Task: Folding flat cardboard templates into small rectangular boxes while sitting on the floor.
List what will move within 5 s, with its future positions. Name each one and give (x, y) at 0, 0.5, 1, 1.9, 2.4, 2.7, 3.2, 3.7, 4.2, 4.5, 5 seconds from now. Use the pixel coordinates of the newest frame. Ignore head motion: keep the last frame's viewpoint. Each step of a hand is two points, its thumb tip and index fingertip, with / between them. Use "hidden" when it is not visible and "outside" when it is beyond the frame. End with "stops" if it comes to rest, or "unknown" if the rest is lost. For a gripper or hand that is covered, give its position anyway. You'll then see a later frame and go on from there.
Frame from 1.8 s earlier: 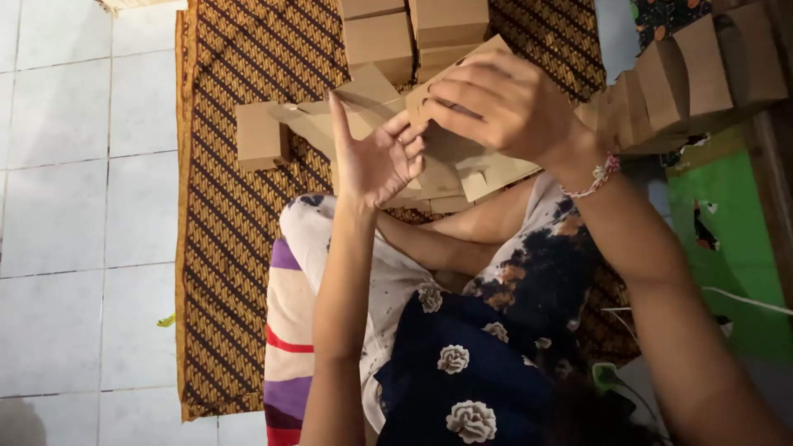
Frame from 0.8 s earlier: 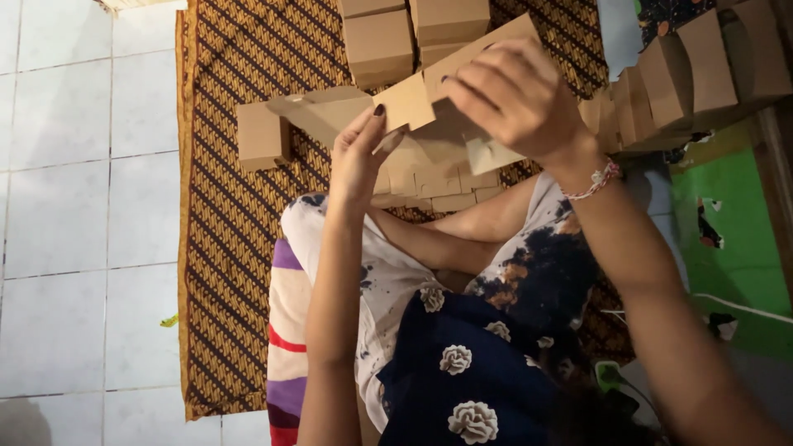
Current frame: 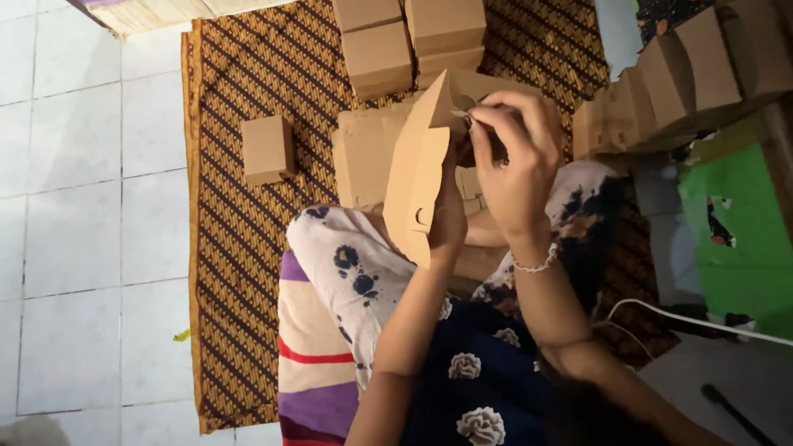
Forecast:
brown cardboard box template: (434, 142) (429, 146) (425, 147) (424, 142) (424, 143) (424, 140) (413, 129) (400, 102) (383, 110) (388, 127) (418, 95)
left hand: (451, 149)/(441, 129) (448, 156)/(452, 133) (441, 158)/(446, 136) (438, 162)/(442, 143) (443, 153)/(447, 133) (443, 150)/(447, 130) (427, 138)/(433, 125) (358, 106)/(370, 99) (320, 146)/(330, 136) (325, 145)/(343, 128) (413, 144)/(409, 117)
right hand: (472, 113)/(470, 117) (468, 120)/(473, 113) (469, 118)/(471, 110) (456, 120)/(457, 115) (446, 117)/(451, 115) (452, 111)/(449, 108) (429, 129)/(435, 125) (454, 121)/(443, 110) (514, 98)/(565, 32) (476, 94)/(480, 77) (480, 81)/(484, 93)

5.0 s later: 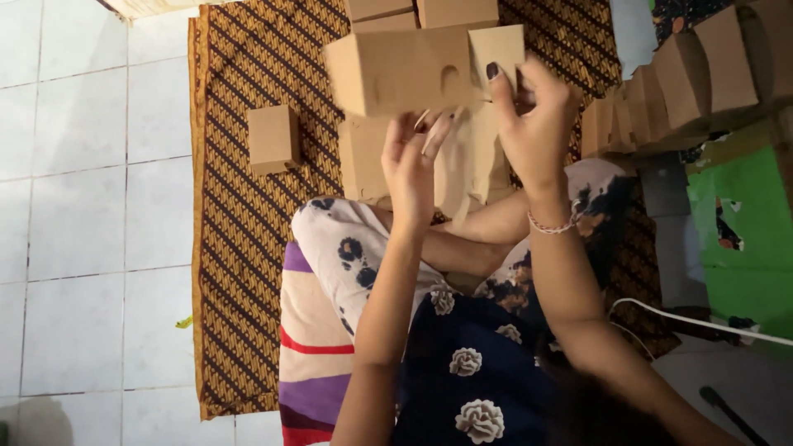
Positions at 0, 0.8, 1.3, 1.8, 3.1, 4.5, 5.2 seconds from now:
brown cardboard box template: (428, 87) (416, 79) (417, 82) (419, 90) (405, 87) (416, 88) (425, 88)
left hand: (421, 137)/(418, 109) (396, 107)/(400, 110) (398, 99)/(413, 103) (405, 102)/(419, 104) (458, 143)/(448, 111) (432, 113)/(429, 94) (438, 105)/(438, 84)
right hand: (491, 73)/(495, 85) (478, 85)/(476, 86) (466, 85)/(463, 90) (446, 97)/(458, 72) (448, 98)/(441, 89) (457, 87)/(454, 83) (461, 89)/(458, 86)

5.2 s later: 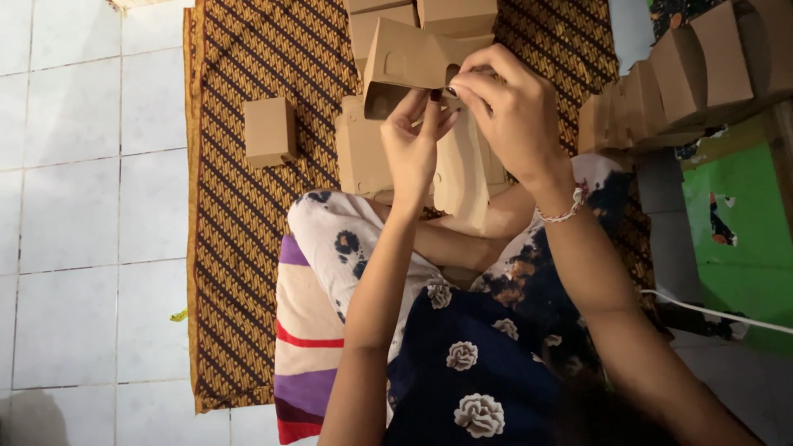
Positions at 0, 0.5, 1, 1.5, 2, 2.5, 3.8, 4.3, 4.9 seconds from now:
brown cardboard box template: (424, 84) (433, 85) (427, 83) (427, 84) (427, 83) (424, 84) (423, 85) (423, 84) (406, 81)
left hand: (437, 101)/(437, 81) (440, 105)/(445, 91) (440, 102)/(437, 79) (438, 104)/(436, 81) (432, 109)/(442, 85) (449, 115)/(443, 82) (446, 114)/(439, 83) (423, 122)/(429, 86) (418, 96)/(421, 87)
right hand: (460, 85)/(457, 82) (467, 95)/(461, 85) (469, 81)/(470, 69) (467, 82)/(467, 64) (463, 78)/(472, 75) (464, 80)/(470, 81) (466, 85)/(468, 83) (453, 92)/(453, 90) (454, 118)/(432, 91)

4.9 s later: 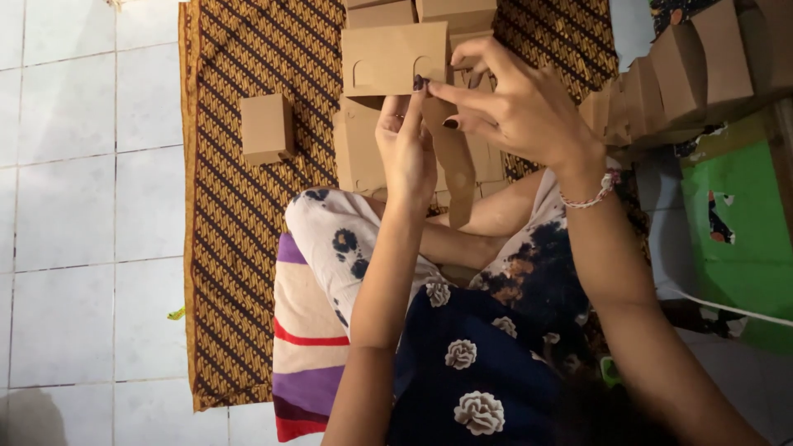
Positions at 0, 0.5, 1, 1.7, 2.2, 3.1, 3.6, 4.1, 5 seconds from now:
brown cardboard box template: (406, 77) (384, 76) (389, 79) (396, 83) (435, 146) (421, 130) (411, 134) (407, 130) (404, 119)
left hand: (418, 93)/(421, 84) (405, 91)/(405, 84) (406, 90)/(401, 98) (400, 93)/(398, 88) (430, 119)/(436, 115) (466, 130)/(476, 134) (460, 111)/(473, 116) (455, 107)/(468, 107) (454, 102)/(466, 104)
right hand: (455, 114)/(433, 88) (458, 136)/(458, 111) (447, 167)/(458, 147) (470, 151)/(469, 149) (472, 114)/(473, 121) (475, 100)/(474, 97) (476, 97)/(472, 95) (474, 95)/(469, 93) (465, 80)/(481, 82)

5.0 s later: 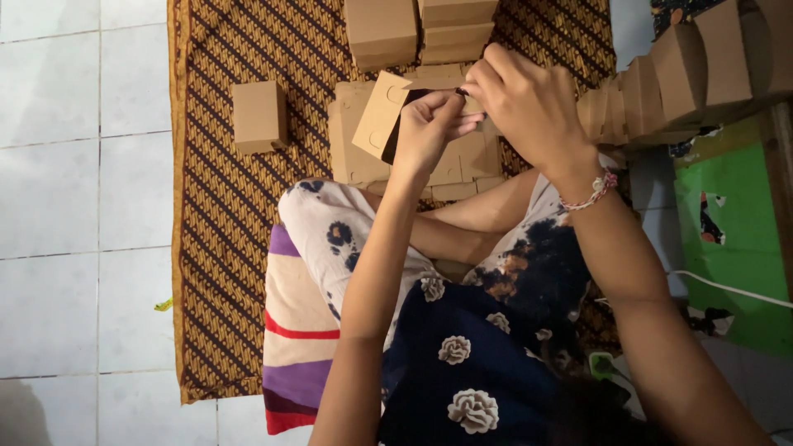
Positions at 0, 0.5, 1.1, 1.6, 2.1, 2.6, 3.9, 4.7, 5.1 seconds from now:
brown cardboard box template: (406, 114) (407, 112) (409, 116) (407, 117) (405, 117) (405, 117) (400, 92) (432, 84) (434, 94)
left hand: (456, 98)/(469, 100) (454, 99)/(464, 102) (454, 110)/(465, 111) (453, 110)/(460, 114) (457, 117)/(465, 112) (454, 118)/(462, 111) (435, 101)/(441, 103) (379, 100)/(390, 89) (360, 98)/(368, 88)
right hand: (471, 76)/(487, 79) (469, 78)/(483, 83) (479, 80)/(482, 80) (492, 77)/(491, 73) (483, 74)/(484, 70) (489, 76)/(482, 80) (482, 100)/(463, 94) (510, 82)/(521, 24) (520, 64)/(521, 39)

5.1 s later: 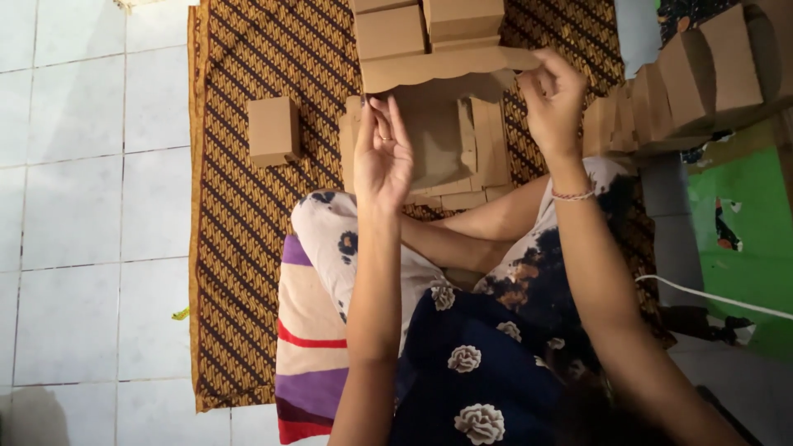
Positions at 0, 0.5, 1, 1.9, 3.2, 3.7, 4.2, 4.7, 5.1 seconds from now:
brown cardboard box template: (436, 105) (460, 127) (475, 136) (467, 120) (456, 121) (456, 117) (452, 123) (450, 121) (448, 114)
left hand: (364, 111)/(372, 101) (402, 112)/(416, 103) (450, 113)/(459, 113) (455, 110)/(448, 92) (465, 121)/(457, 99) (456, 119)/(447, 98) (460, 123)/(450, 99) (464, 122)/(455, 98) (460, 125)/(455, 93)
right hand: (520, 75)/(520, 51) (488, 82)/(489, 80) (489, 105)/(493, 107) (491, 90)/(497, 90) (483, 94)/(489, 94) (476, 106)/(479, 95) (479, 100)/(483, 102) (478, 99)/(483, 103) (472, 101)/(479, 107)

